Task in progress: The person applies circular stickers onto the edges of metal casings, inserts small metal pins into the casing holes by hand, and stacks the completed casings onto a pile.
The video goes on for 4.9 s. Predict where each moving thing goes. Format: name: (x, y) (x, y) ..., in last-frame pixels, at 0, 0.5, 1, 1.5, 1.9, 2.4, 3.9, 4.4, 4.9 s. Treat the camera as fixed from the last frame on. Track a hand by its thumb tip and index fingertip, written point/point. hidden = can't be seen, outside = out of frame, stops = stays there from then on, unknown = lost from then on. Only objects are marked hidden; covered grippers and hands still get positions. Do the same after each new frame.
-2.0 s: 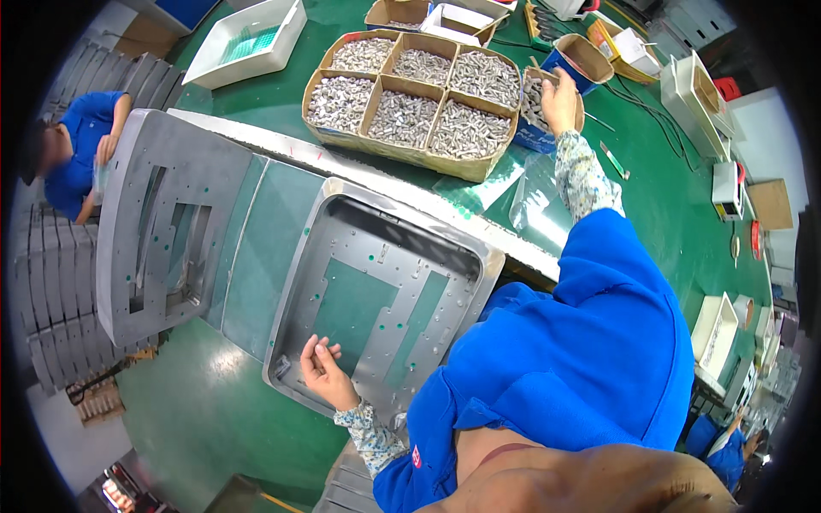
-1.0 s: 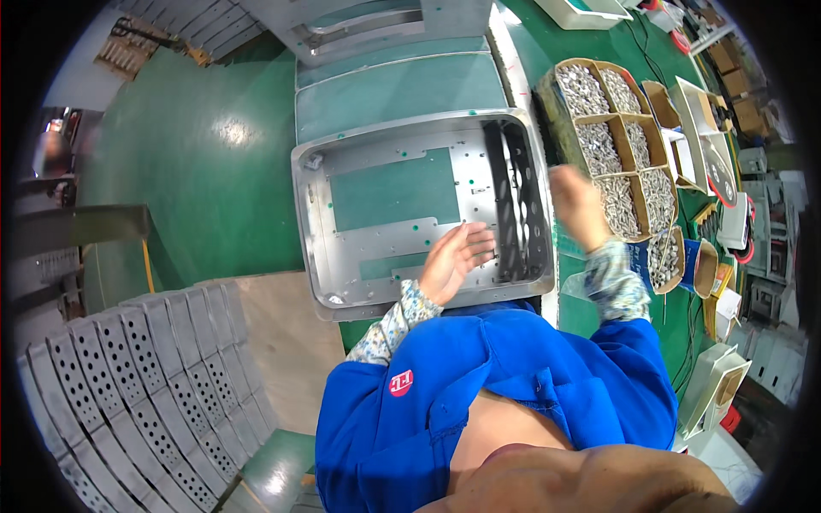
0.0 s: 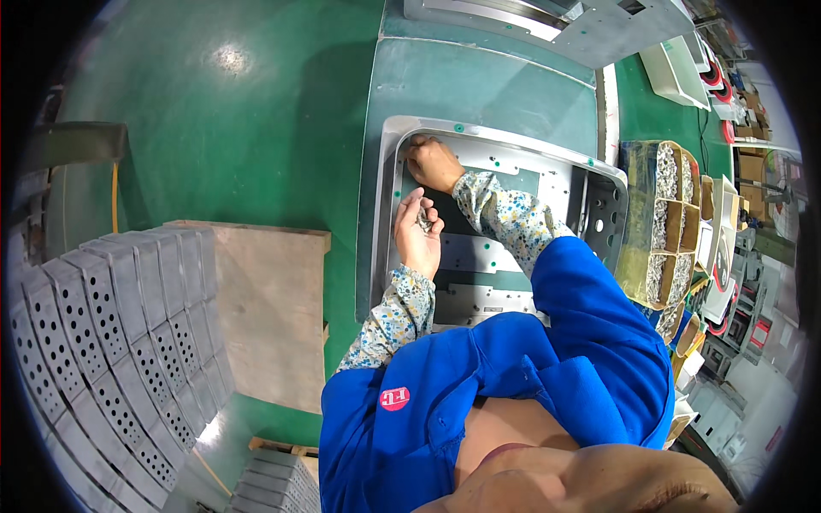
handful of small metal pins: (425, 219) (422, 218) (438, 209) (472, 204) (469, 209) (500, 199) (499, 222) (515, 223) (503, 219)
left hand: (413, 199)/(419, 191) (410, 198)/(416, 188) (435, 201)/(442, 189) (465, 169)/(491, 179) (460, 173)/(474, 196) (498, 179)/(497, 209) (507, 208)/(510, 207) (524, 205)/(525, 224) (508, 200)/(513, 202)
right hand: (413, 164)/(408, 157) (409, 165)/(402, 158) (448, 211)/(438, 189) (502, 171)/(498, 163) (492, 163)/(490, 160) (511, 193)/(507, 191) (541, 219)/(544, 216) (527, 222)/(530, 222) (567, 197)/(571, 192)

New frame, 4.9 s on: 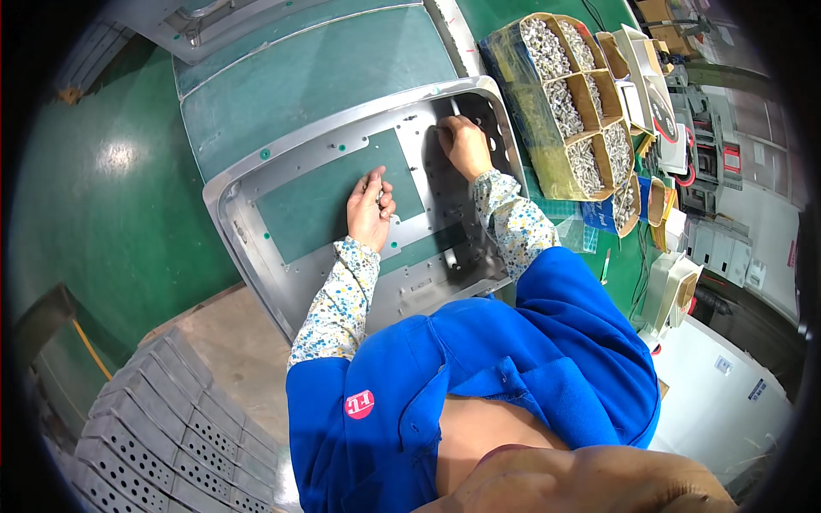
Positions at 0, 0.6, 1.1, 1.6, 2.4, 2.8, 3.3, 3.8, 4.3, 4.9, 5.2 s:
handful of small metal pins: (380, 196) (408, 199) (351, 245) (389, 250) (359, 281) (400, 262) (413, 265) (388, 259) (368, 273) (361, 283) (324, 310)
left hand: (374, 175)/(382, 174) (412, 180)/(415, 166) (336, 222)/(343, 218) (394, 240)/(402, 246) (361, 272)/(373, 269) (404, 263)/(411, 268) (416, 261)/(420, 275) (391, 260)/(399, 262) (375, 265)/(382, 261) (356, 272)/(374, 281) (311, 288)/(328, 281)
right hand: (443, 131)/(444, 125) (424, 201)/(425, 191) (478, 235)/(481, 227) (479, 233)/(482, 231) (443, 241)/(437, 238) (465, 247)/(467, 240) (458, 247)/(473, 242) (443, 262)/(441, 254) (445, 263)/(443, 258) (371, 283)/(370, 277) (382, 292)/(377, 287)

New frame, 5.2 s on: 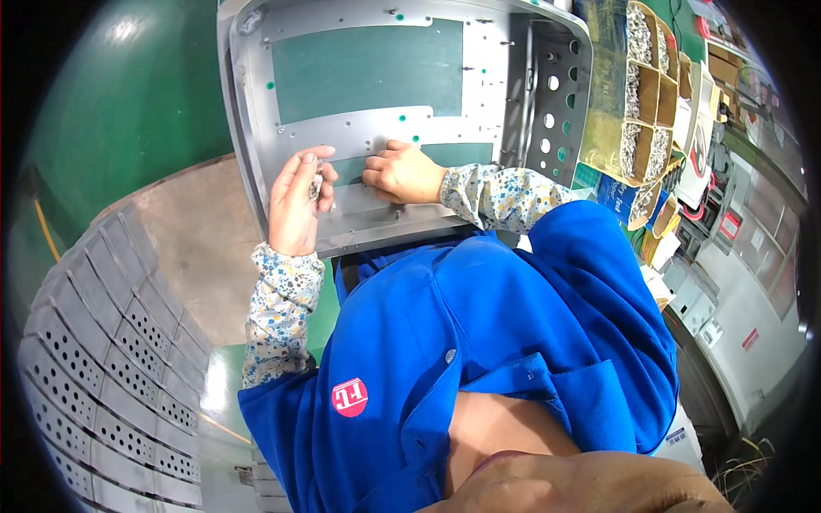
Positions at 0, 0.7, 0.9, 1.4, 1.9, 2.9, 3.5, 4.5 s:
handful of small metal pins: (314, 186) (311, 173) (312, 173) (341, 176) (323, 175) (308, 204) (307, 224) (276, 246)
left hand: (308, 154)/(330, 152) (322, 162)/(327, 155) (325, 162)/(332, 157) (343, 157)/(352, 184) (335, 163)/(342, 159) (304, 182)/(316, 172) (303, 207)/(319, 232) (268, 237)/(270, 212)
right hand: (380, 189)/(376, 182) (373, 194)/(373, 190) (369, 196)/(372, 193) (351, 177)/(352, 173) (403, 212)/(394, 210) (353, 235)/(348, 235) (321, 215)/(305, 207) (305, 231)/(297, 213)

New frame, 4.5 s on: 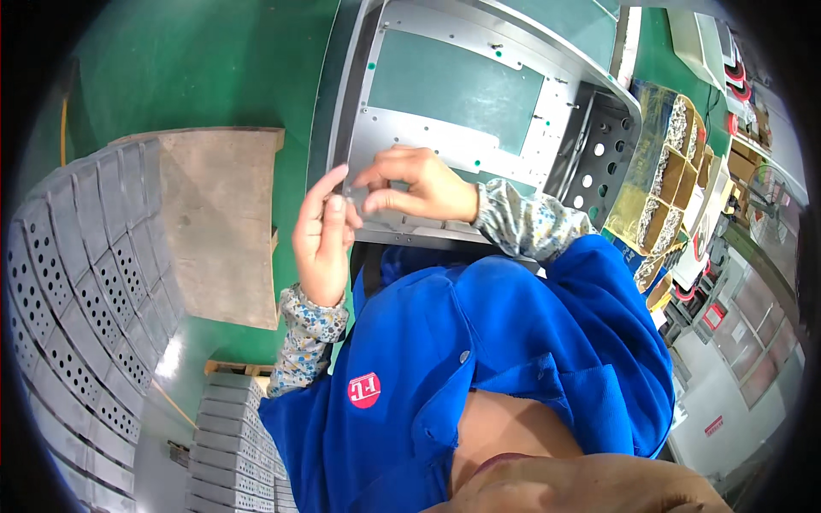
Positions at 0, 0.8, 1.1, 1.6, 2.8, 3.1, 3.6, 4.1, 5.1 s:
handful of small metal pins: (341, 212) (338, 218) (357, 224) (361, 266) (382, 252) (336, 236) (368, 256) (471, 264) (497, 268)
left hand: (338, 200)/(346, 178) (322, 196)/(332, 175) (348, 216)/(347, 183) (353, 236)/(369, 235) (385, 224)/(386, 258) (328, 208)/(344, 220) (367, 228)/(383, 243) (486, 251)/(491, 254) (516, 253)/(519, 259)
right hand: (371, 209)/(365, 190) (372, 114)/(379, 109) (375, 194)/(368, 174) (412, 243)/(412, 237) (396, 261)/(396, 248) (424, 237)/(425, 229) (417, 233)/(432, 237) (538, 254)/(542, 251) (542, 260)/(546, 255)

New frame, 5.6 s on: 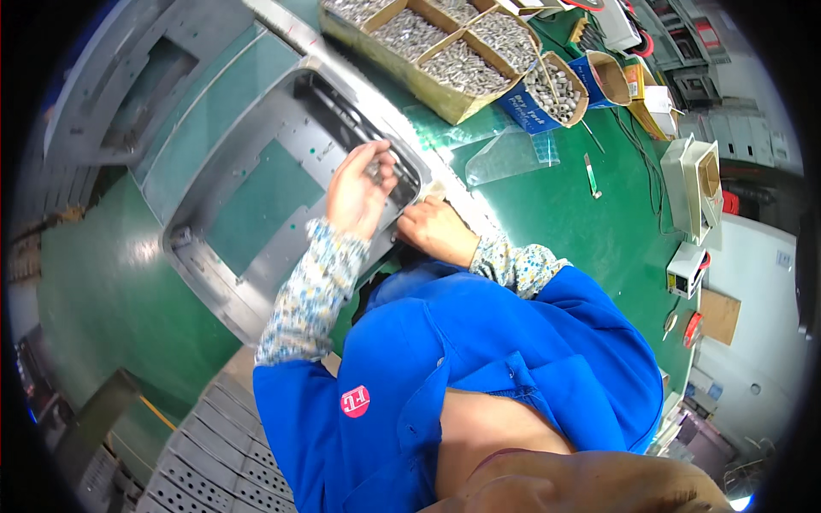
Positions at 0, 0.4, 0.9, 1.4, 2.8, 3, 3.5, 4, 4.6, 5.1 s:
handful of small metal pins: hidden hidden (403, 41) (328, 134) (317, 192) (308, 200) (313, 201) (312, 196) (346, 204) (355, 203)
left hand: (373, 146)/(385, 143) (444, 47)/(437, 37) (413, 46)/(402, 49) (317, 106)/(334, 109) (315, 180)/(327, 180) (301, 177)/(316, 189) (304, 184)/(314, 184) (305, 182)/(314, 175) (342, 194)/(350, 192) (351, 192)/(358, 191)
right hand: (406, 235)/(411, 231) (430, 198)/(440, 196) (440, 158)/(445, 158) (335, 145)/(326, 127) (367, 141)/(371, 138) (350, 147)/(356, 139) (352, 149)/(352, 144) (326, 167)/(331, 157) (404, 173)/(401, 171) (402, 176)/(411, 173)

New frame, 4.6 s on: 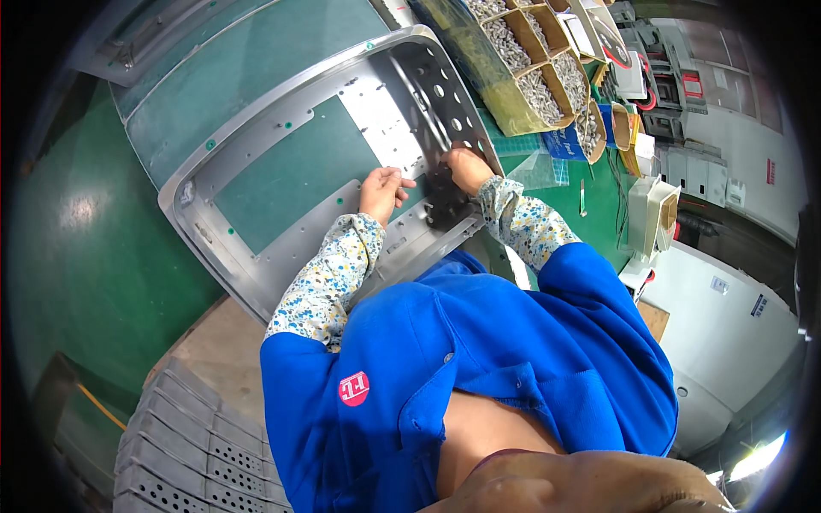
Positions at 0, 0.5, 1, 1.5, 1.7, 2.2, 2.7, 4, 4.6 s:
gray metal casing: (328, 174) (328, 174) (328, 174) (328, 174) (328, 174) (337, 186) (357, 226) outside outside
handful of small metal pins: (395, 183) (403, 185) (399, 187) (408, 166) hidden hidden hidden hidden hidden
left hand: (395, 172)/(401, 172) (402, 172)/(408, 173) (400, 174)/(408, 174) (408, 152)/(416, 149) (479, 69)/(487, 71) (366, 299)/(361, 286) (401, 354)/(363, 309) outside outside
right hand: (452, 165)/(449, 163) (444, 167)/(452, 166) (435, 173)/(436, 169) (438, 178)/(441, 175) (433, 180)/(435, 180) (479, 133)/(453, 120) (526, 197)/(509, 144) outside outside

